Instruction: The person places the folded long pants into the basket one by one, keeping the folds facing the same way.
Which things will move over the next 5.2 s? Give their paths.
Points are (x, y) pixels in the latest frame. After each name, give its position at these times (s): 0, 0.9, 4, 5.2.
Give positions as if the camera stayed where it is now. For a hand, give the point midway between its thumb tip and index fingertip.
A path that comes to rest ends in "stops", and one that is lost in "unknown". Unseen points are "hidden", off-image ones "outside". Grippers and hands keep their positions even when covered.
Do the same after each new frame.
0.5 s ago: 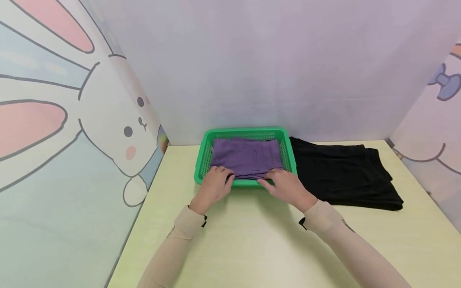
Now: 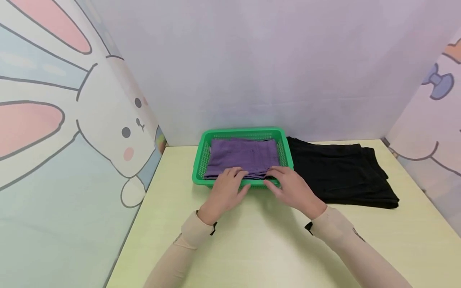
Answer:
black folded long pants: (339, 172) (339, 172) (337, 172) (347, 167)
left hand: (249, 181) (298, 192) (302, 186) (327, 190)
right hand: (267, 180) (336, 163) (381, 162) (392, 141)

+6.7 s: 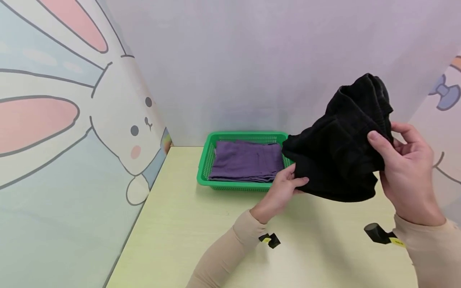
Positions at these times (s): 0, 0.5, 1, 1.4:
black folded long pants: (342, 146) (311, 138) (282, 138) (271, 128)
left hand: (313, 172) (283, 156) (251, 142) (227, 130)
right hand: (380, 131) (344, 127) (318, 124) (316, 117)

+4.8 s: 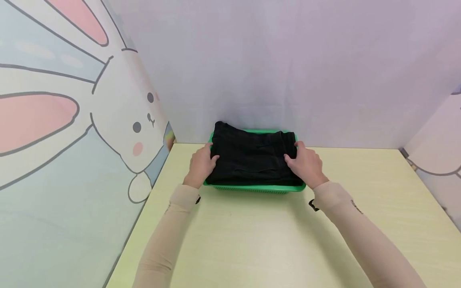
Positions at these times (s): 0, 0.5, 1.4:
left hand: (214, 149) (243, 169) (228, 152)
right hand: (294, 150) (260, 176) (281, 150)

